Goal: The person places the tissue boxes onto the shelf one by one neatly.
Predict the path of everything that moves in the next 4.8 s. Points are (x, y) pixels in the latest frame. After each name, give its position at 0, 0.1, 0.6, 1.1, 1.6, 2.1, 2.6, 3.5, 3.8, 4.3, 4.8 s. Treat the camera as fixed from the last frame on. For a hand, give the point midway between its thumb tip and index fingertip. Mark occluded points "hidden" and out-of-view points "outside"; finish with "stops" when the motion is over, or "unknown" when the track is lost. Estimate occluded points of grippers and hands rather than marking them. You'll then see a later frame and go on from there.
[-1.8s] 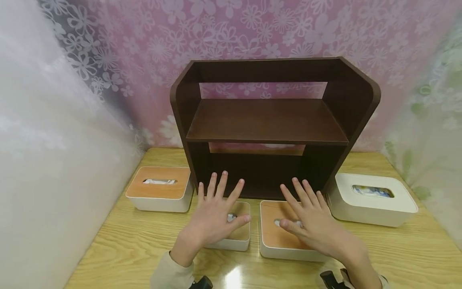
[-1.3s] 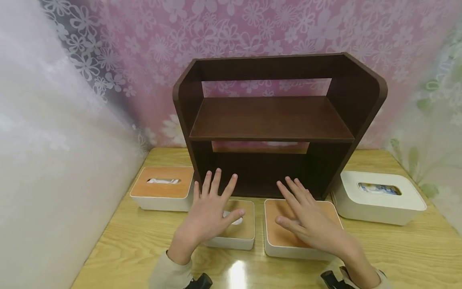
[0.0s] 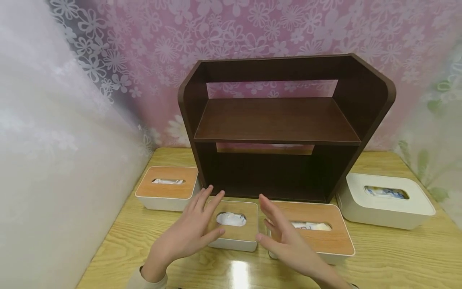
small white tissue box with bamboo lid: (231, 224) (231, 224) (231, 224) (230, 225) (230, 225) (229, 225) (228, 216) (229, 200) (229, 200) (229, 197) (230, 196)
left hand: (229, 209) (226, 211) (218, 216) (219, 218) (217, 219) (216, 218) (216, 211) (220, 197) (220, 197) (220, 195) (221, 193)
right hand: (262, 214) (260, 215) (257, 217) (258, 218) (257, 229) (256, 229) (254, 219) (254, 201) (255, 201) (255, 200) (256, 206)

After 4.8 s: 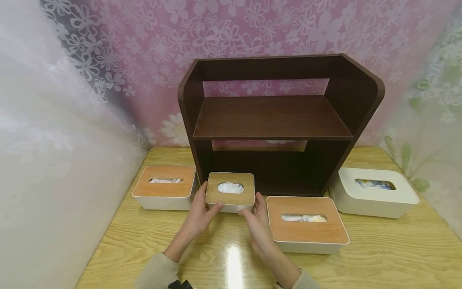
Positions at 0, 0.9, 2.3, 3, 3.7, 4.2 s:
small white tissue box with bamboo lid: (230, 192) (231, 187) (232, 179) (232, 174) (232, 170) (231, 170)
right hand: (254, 201) (254, 199) (255, 190) (257, 182) (258, 175) (258, 176)

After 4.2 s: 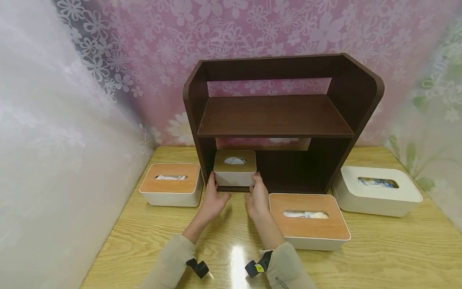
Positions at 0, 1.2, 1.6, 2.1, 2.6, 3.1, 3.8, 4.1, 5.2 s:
left hand: (225, 181) (235, 183) (244, 184) (250, 183) (254, 185) (258, 191) (271, 204) (274, 211) (280, 215)
right hand: (260, 174) (269, 176) (278, 178) (294, 179) (299, 185) (313, 190) (336, 199) (339, 204) (340, 209)

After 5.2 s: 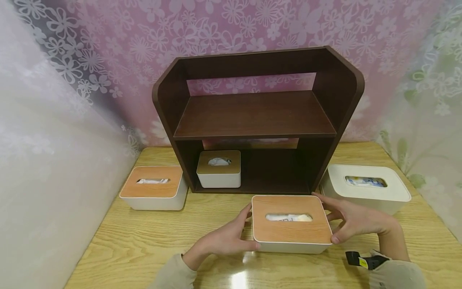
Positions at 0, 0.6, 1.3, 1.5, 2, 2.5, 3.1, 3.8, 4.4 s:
large white tissue box with orange wooden lid: (290, 222) (288, 218) (284, 209) (282, 206) (279, 200) (277, 198) (276, 195) stops
left hand: (261, 220) (259, 216) (255, 209) (254, 206) (253, 200) stops
right hand: (324, 212) (323, 211) (321, 206) (319, 204) (312, 200) (311, 198) stops

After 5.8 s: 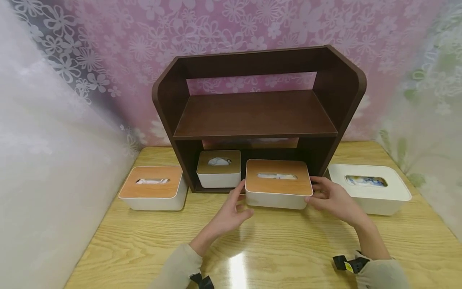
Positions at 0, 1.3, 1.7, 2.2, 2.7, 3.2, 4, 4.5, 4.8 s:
large white tissue box with orange wooden lid: (278, 183) (277, 171) stops
left hand: (253, 193) (256, 184) (257, 184) (256, 185) (251, 191) (236, 196) (182, 189) (141, 187) (128, 188)
right hand: (311, 187) (310, 178) (309, 177) (309, 177) (311, 179) (301, 183) (251, 200) (224, 205) (214, 201)

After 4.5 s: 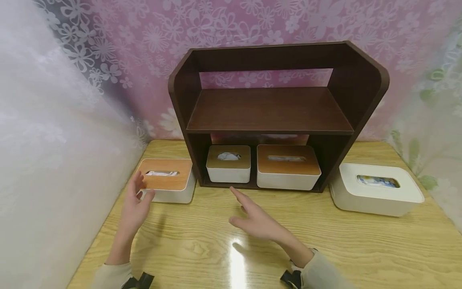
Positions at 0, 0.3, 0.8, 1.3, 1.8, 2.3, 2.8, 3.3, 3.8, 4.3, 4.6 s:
white tissue box with orange wooden lid: (162, 180) (162, 180) (162, 180) (162, 180) (162, 181) (159, 185) (157, 190) (163, 190) (169, 183) (180, 168) (191, 159)
left hand: (152, 180) (139, 180) (139, 181) (148, 182) (151, 184) (148, 190) (144, 196) (150, 201) (154, 200) (160, 189) (167, 178)
right hand: (235, 200) (225, 196) (203, 193) (193, 192) (193, 193) (192, 196) (191, 201) (200, 203) (211, 201) (228, 189) (239, 180)

